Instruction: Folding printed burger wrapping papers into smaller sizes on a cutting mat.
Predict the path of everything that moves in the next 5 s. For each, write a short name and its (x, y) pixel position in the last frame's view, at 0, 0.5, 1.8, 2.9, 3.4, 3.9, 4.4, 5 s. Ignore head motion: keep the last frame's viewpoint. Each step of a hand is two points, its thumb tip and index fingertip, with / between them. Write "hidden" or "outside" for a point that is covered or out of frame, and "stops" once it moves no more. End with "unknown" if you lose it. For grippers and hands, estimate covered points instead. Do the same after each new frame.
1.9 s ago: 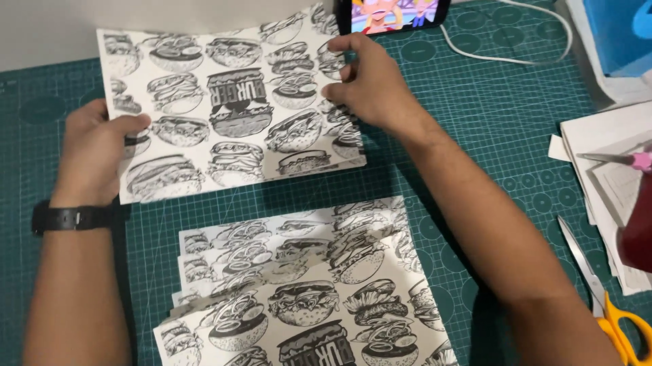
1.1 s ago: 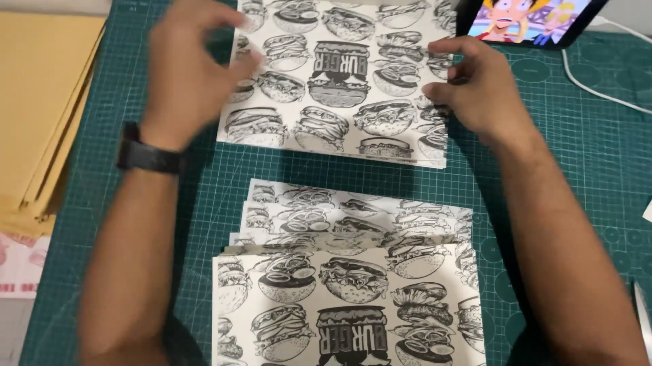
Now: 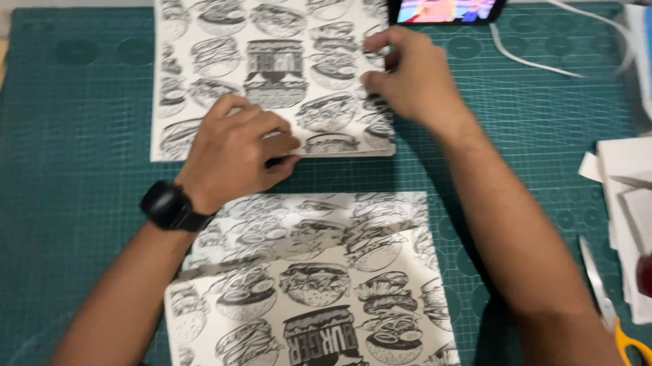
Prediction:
left hand: (297, 152)/(294, 147) (296, 155)/(296, 146) (297, 153)/(293, 152) (201, 169)/(205, 126) (175, 98)/(165, 76) (179, 103)/(143, 75) (178, 105)/(142, 72) (173, 95)/(172, 99)
right hand: (365, 80)/(367, 52) (376, 89)/(366, 54) (338, 42)/(343, 15) (336, 39)/(341, 21) (339, 40)/(344, 25) (338, 39)/(344, 23) (335, 39)/(343, 22) (341, 36)/(346, 32)

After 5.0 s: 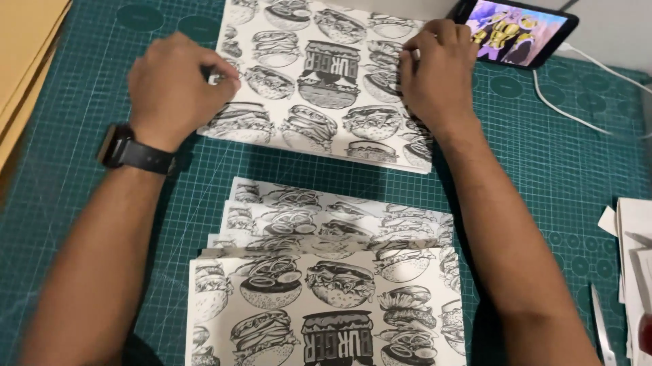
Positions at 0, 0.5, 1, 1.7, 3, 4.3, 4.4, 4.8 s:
staggered pile of burger-print wrapping papers: (334, 305) (334, 305) (334, 305) (349, 305) (342, 297) stops
left hand: (236, 76)/(234, 79) (222, 36)/(223, 55) unknown
right hand: (405, 53)/(410, 50) outside outside (466, 314)/(465, 307) (460, 297)/(469, 270) (456, 305)/(458, 291) (456, 306)/(457, 293) (466, 297)/(487, 271)

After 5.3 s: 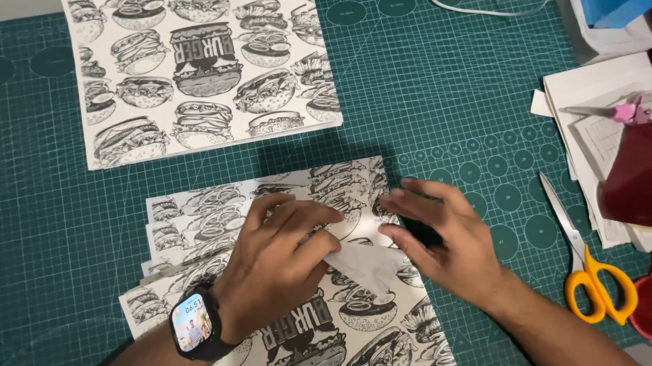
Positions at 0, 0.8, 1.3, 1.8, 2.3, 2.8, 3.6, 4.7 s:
staggered pile of burger-print wrapping papers: (285, 285) (286, 287) (285, 285) (298, 290) (292, 283) (287, 288) stops
left hand: (323, 244)/(332, 246) (332, 244)/(340, 244) (330, 253)/(340, 244) (336, 249)/(346, 244) (330, 247)/(343, 243) (332, 245)/(341, 248) (334, 250)/(341, 243) (340, 251)/(337, 243)
right hand: (385, 237)/(397, 199) (389, 238)/(394, 213) (385, 231)/(393, 204) (388, 225)/(394, 200) (387, 230)/(392, 203) (401, 226)/(404, 202) (388, 230)/(393, 204) (389, 232)/(393, 211)

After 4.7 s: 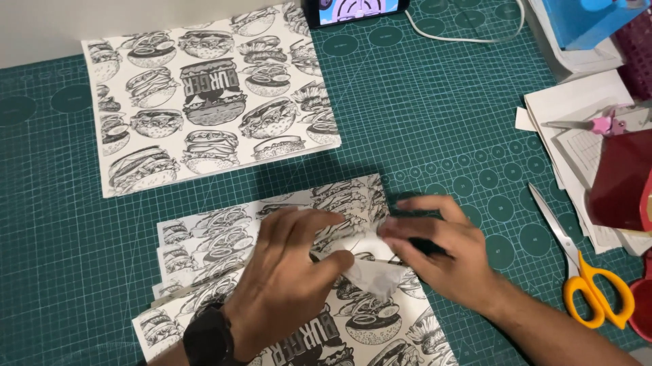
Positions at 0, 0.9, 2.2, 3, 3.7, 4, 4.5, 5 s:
staggered pile of burger-print wrapping papers: (293, 302) (292, 299) (295, 302) (297, 306) (288, 301) (288, 301) (292, 299) (303, 288)
left hand: (344, 265)/(341, 257) (334, 262)/(345, 259) (327, 258)/(345, 258) (339, 268)/(345, 257) (321, 260)/(350, 261) (332, 265)/(340, 264) (335, 261)/(349, 260) (342, 270)/(346, 256)
right hand: (390, 245)/(393, 225) (387, 237)/(389, 215) (386, 237)/(385, 210) (389, 248)/(391, 221) (399, 250)/(404, 231) (383, 238)/(387, 208) (403, 240)/(409, 218) (390, 254)/(398, 232)

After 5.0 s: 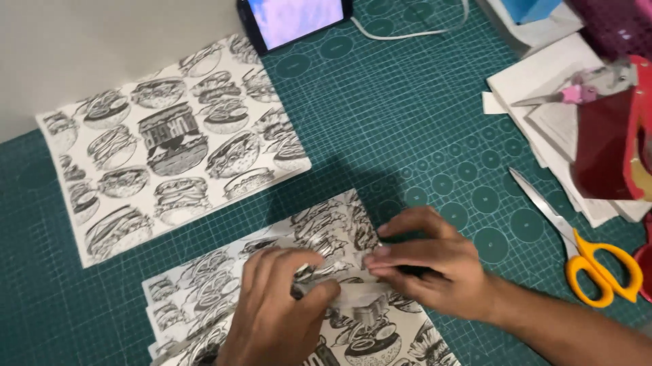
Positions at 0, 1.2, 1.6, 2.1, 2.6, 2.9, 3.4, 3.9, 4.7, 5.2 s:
left hand: (331, 297)/(331, 284) (336, 290)/(331, 292) (331, 291)/(327, 290) (321, 287)/(327, 289) (334, 287)/(330, 288) (336, 289)/(327, 282) (331, 287)/(327, 283) stops
right hand: (374, 275)/(375, 253) (373, 264)/(374, 250) (362, 259)/(365, 240) (364, 254)/(369, 227) (363, 256)/(362, 227) (375, 269)/(380, 254) (364, 261)/(367, 249) (365, 256)/(369, 233) (367, 263)/(378, 222) (368, 267)/(380, 226)

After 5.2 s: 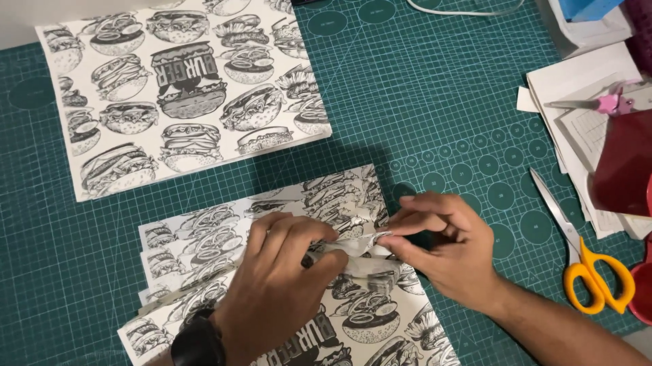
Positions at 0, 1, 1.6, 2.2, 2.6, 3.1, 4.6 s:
right hand: (383, 245)/(404, 205) (377, 241)/(391, 212) (394, 232)/(400, 203) (400, 236)/(402, 212) (380, 241)/(381, 217) (381, 237)/(378, 212) (386, 247)/(392, 231)

